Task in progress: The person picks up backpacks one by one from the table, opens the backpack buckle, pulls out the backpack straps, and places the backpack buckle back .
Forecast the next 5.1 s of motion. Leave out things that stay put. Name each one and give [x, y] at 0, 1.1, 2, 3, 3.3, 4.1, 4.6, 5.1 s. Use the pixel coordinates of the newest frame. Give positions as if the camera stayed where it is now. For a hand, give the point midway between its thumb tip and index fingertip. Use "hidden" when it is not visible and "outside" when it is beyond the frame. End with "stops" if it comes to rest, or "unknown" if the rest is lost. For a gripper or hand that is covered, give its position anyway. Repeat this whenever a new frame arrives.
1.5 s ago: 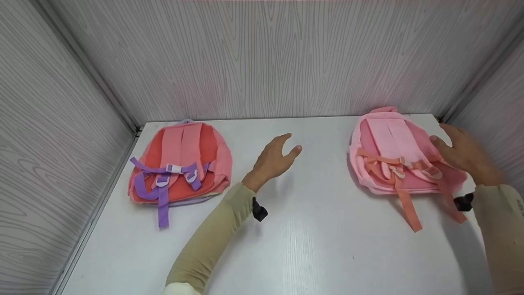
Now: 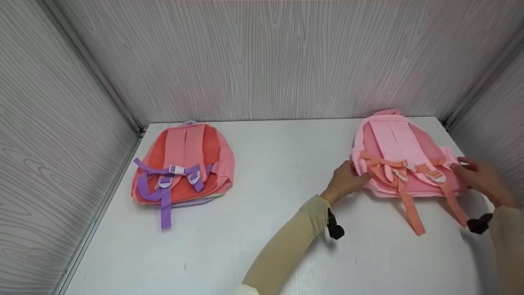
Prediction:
light pink backpack with orange straps: [401, 157] [390, 161] [369, 164] [346, 168] [340, 170] [321, 175] [312, 180] [303, 182]
left hand: [362, 167] [354, 174] [332, 180] [305, 182] [300, 184] [278, 190] [266, 194] [254, 196]
right hand: [453, 158] [438, 163] [413, 166] [389, 167] [384, 168] [365, 178] [356, 186] [347, 191]

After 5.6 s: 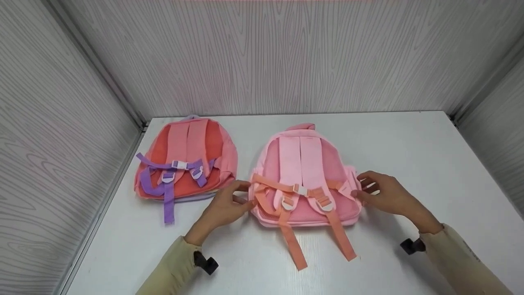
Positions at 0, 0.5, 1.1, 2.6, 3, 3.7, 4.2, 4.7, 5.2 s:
left hand: [251, 190] [254, 180] [274, 178] [295, 185] stops
right hand: [350, 184] [350, 176] [328, 178] [300, 190] [298, 189] [300, 186] stops

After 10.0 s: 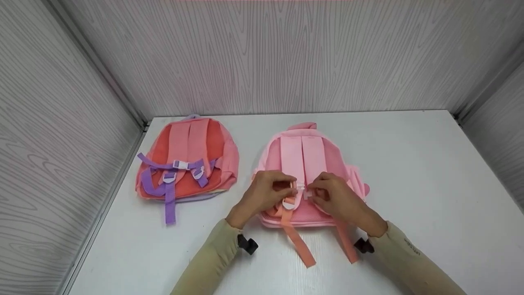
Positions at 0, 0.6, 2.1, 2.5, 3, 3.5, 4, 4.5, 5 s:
right hand: [304, 192] [303, 185] [294, 183] stops

